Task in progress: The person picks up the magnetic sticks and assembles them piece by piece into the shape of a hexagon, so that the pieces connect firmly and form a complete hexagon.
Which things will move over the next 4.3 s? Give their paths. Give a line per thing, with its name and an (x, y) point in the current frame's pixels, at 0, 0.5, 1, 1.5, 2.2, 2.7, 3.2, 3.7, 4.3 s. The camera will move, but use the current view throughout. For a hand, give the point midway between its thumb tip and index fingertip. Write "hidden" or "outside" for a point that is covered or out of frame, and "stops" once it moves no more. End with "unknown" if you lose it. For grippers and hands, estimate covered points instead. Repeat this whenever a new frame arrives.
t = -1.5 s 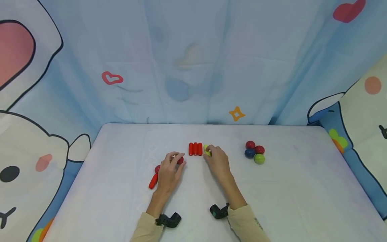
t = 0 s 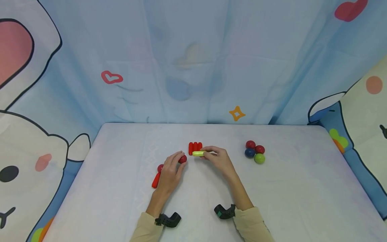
chain of magnetic sticks and balls: (162, 167) (162, 167) (160, 168) (159, 168) (157, 170) stops
yellow-green magnetic stick: (199, 153) (196, 156) (193, 157) (189, 158) (186, 158) (184, 158) (182, 160) stops
right hand: (213, 150) (210, 152) (207, 154) (207, 153) (207, 154) (209, 153) (213, 151) (217, 150) (223, 147)

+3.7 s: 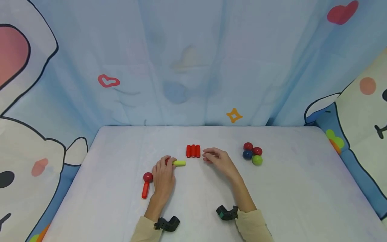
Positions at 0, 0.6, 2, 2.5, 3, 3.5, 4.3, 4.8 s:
red magnetic ball: (257, 151) (257, 151) (257, 151) (257, 150) (268, 143) (259, 135) (221, 144) (191, 160)
green magnetic ball: (257, 160) (257, 160) (257, 160) (257, 160) (261, 158) (262, 161) (266, 162) (266, 162)
right hand: (215, 152) (221, 149) (269, 142) (264, 147) (278, 138) (272, 132) (234, 140) (203, 156)

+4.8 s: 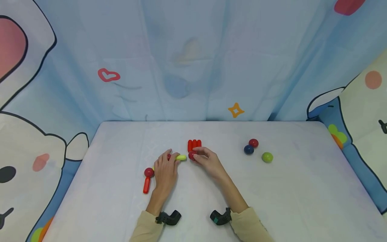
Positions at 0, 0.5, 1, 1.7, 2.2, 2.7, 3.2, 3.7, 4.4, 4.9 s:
yellow-green magnetic stick: (180, 158) (181, 158) (181, 158) (182, 158) (182, 159) (179, 158) (180, 159) (179, 161) (181, 164) (182, 166)
red magnetic ball: (192, 155) (192, 157) (193, 157) (192, 157) (191, 157) (188, 156) (187, 157) (185, 158) (185, 163) (189, 165)
right hand: (204, 152) (204, 153) (205, 153) (203, 153) (203, 154) (211, 149) (216, 148) (215, 149) (213, 148) (213, 145)

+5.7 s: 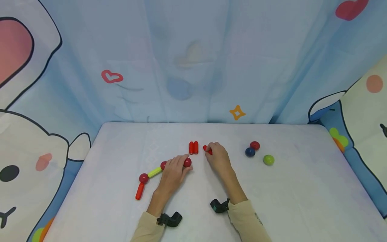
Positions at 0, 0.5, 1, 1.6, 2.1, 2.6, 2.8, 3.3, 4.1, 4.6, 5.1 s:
chain of magnetic sticks and balls: (154, 172) (155, 172) (155, 172) (153, 173) (152, 173) (153, 173) (153, 173) (154, 174) (149, 179) stops
red magnetic stick: (207, 150) (209, 151) (201, 156) (202, 156) (201, 157) (200, 158) (198, 158) (196, 158) (190, 159) (189, 157) (187, 160)
left hand: (202, 161) (202, 160) (202, 160) (202, 160) (199, 158) (198, 158) (198, 158) (199, 158) (196, 156) stops
right hand: (216, 152) (217, 149) (211, 154) (211, 154) (210, 154) (209, 155) (208, 155) (206, 156) (210, 153) (214, 151) (224, 146)

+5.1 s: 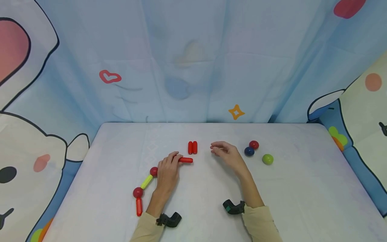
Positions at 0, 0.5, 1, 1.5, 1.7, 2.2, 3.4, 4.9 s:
blue magnetic ball: (249, 151) (249, 151) (249, 151) (250, 151) (250, 150) (250, 150) (220, 146) (194, 159)
right hand: (223, 145) (233, 140) (235, 139) (244, 138) (250, 138) (256, 146) (229, 145) (205, 159)

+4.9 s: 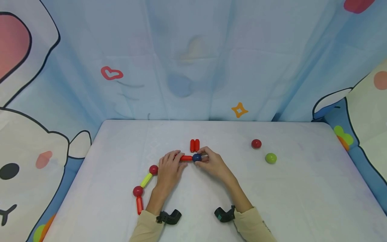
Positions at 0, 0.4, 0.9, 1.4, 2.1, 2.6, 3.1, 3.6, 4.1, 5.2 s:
chain of magnetic sticks and balls: (146, 180) (143, 182) (142, 184) (141, 184) (138, 186) (137, 186) stops
blue magnetic ball: (197, 158) (193, 160) (191, 159) (189, 159) (186, 157) (186, 159) (184, 159) stops
red magnetic stick: (197, 145) (197, 145) (197, 145) (197, 145) (197, 145) (197, 145) (197, 145) (198, 146) (198, 148) (207, 148)
right hand: (207, 157) (205, 159) (206, 158) (214, 154) (214, 155) (212, 155) (208, 148) (208, 148) (207, 150) (218, 148)

